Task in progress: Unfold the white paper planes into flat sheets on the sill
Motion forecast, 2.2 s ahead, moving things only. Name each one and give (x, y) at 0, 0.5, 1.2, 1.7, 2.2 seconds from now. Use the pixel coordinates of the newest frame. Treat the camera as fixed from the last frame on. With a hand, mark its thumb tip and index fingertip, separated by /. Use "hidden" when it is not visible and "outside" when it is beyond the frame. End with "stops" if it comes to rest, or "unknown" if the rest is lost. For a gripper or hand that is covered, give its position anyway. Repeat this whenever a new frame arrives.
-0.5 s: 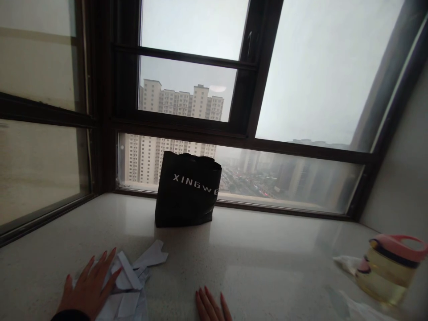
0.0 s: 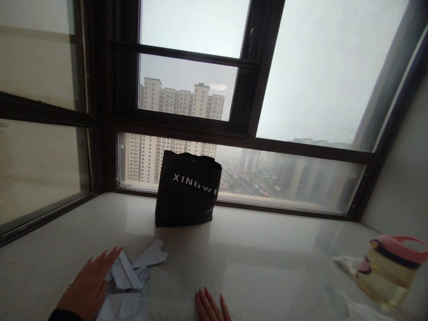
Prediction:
white paper plane: (152, 257) (152, 257) (152, 257) (161, 255) (166, 241)
left hand: (104, 280)/(119, 253) (106, 273)/(111, 256) (133, 283)/(136, 263) (149, 262)/(150, 250) (158, 251)/(162, 250)

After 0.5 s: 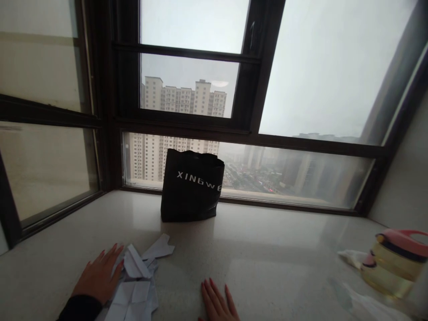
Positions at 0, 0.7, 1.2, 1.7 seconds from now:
white paper plane: (159, 248) (159, 248) (168, 248) (173, 235)
left hand: (118, 264)/(122, 249) (143, 274)/(145, 256) (157, 255)/(158, 244) (166, 245)/(169, 244)

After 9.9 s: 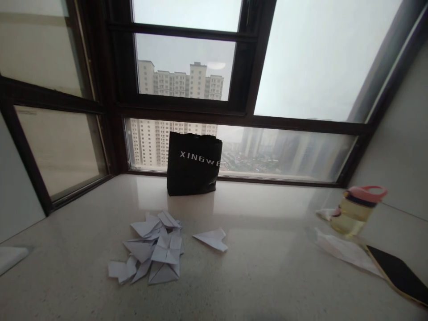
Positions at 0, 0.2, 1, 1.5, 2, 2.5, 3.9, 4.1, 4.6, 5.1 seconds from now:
narrow folded white paper bundle: (169, 219) (169, 219) (199, 223) (212, 224) (211, 225) (208, 233) (213, 222) (206, 231) (204, 239) (204, 254)

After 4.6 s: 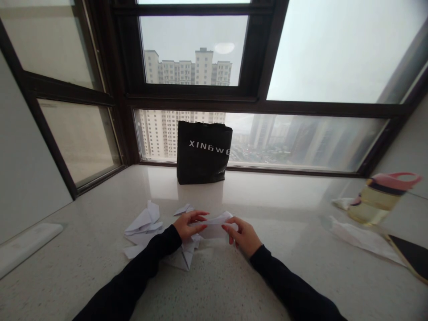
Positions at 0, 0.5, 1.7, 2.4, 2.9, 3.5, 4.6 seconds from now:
narrow folded white paper bundle: (215, 223) (213, 236) (213, 232) (213, 232) (220, 231) (216, 237) (214, 227)
left hand: (205, 226)/(208, 216) (212, 239)/(219, 233) (161, 217)/(150, 211) (203, 231)/(213, 226) (208, 236)/(217, 229) (212, 236)/(208, 237) (190, 215)/(189, 214)
right hand: (224, 226)/(226, 228) (223, 233)/(220, 220) (223, 233)/(221, 234) (217, 239)/(216, 237) (221, 237)/(219, 222) (219, 239)/(218, 233) (225, 232)/(223, 231)

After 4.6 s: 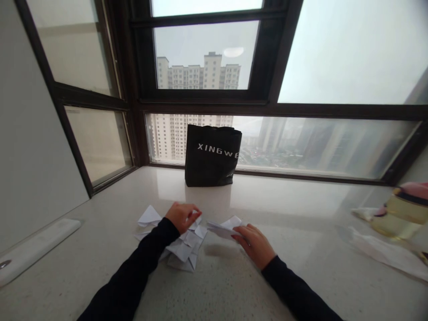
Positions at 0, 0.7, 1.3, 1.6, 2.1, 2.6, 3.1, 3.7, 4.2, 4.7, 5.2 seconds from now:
white paper plane: (232, 223) (232, 223) (232, 223) (232, 223) (232, 223) (232, 223) (232, 223) (226, 238) (236, 226) (225, 233) (227, 238)
narrow folded white paper bundle: (222, 231) (223, 233) (225, 236) (226, 236) (250, 207) (250, 202) stops
triangular folded white paper: (149, 216) (149, 216) (149, 216) (149, 216) (149, 216) (149, 216) (149, 216) (152, 215) (195, 205) (220, 239) (224, 243)
left hand: (198, 218)/(197, 217) (196, 225)/(188, 225) (214, 238)/(214, 240) (216, 236)/(215, 236) (215, 243)/(220, 242) (216, 242)/(218, 246) (208, 224)/(208, 227) (154, 213)/(147, 210) (191, 200)/(190, 201) (217, 239)/(214, 223) (223, 237)/(219, 229)
right hand: (233, 237)/(230, 236) (233, 237)/(231, 235) (229, 240)/(227, 236) (234, 236)/(233, 236) (258, 202)/(258, 201) (258, 195)/(259, 192) (233, 236)/(228, 234) (233, 240)/(231, 221) (242, 225)/(240, 213) (236, 234)/(232, 221) (234, 236)/(231, 222)

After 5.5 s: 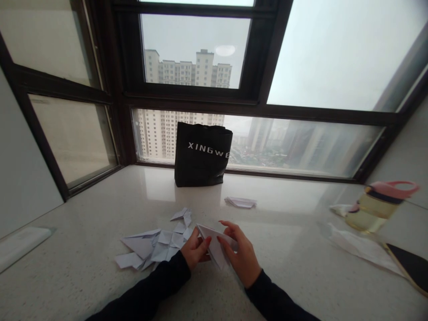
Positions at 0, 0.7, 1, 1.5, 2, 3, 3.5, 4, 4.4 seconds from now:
white paper plane: (215, 243) (215, 237) (213, 239) (214, 241) (217, 242) (219, 242) (210, 261) (214, 253) (217, 250)
triangular folded white paper: (214, 248) (213, 244) (213, 242) (214, 243) (218, 244) (219, 242) (209, 261) (214, 253) (217, 251)
pointed white paper plane: (141, 244) (141, 244) (141, 244) (141, 244) (141, 244) (144, 221) (209, 235) (211, 251) (216, 250)
left hand: (212, 238)/(210, 233) (207, 237)/(208, 226) (205, 236)/(208, 225) (206, 235)/(207, 229) (206, 230)/(210, 224) (138, 223)/(142, 219) (210, 239)/(207, 243) (207, 245)/(216, 258) (211, 264)/(218, 259)
right hand: (223, 238)/(221, 224) (221, 238)/(223, 223) (220, 233)/(218, 235) (219, 240)/(226, 244) (223, 236)/(218, 235) (222, 234)/(220, 237) (218, 257)/(218, 255) (219, 249)/(218, 247) (218, 246)/(219, 233)

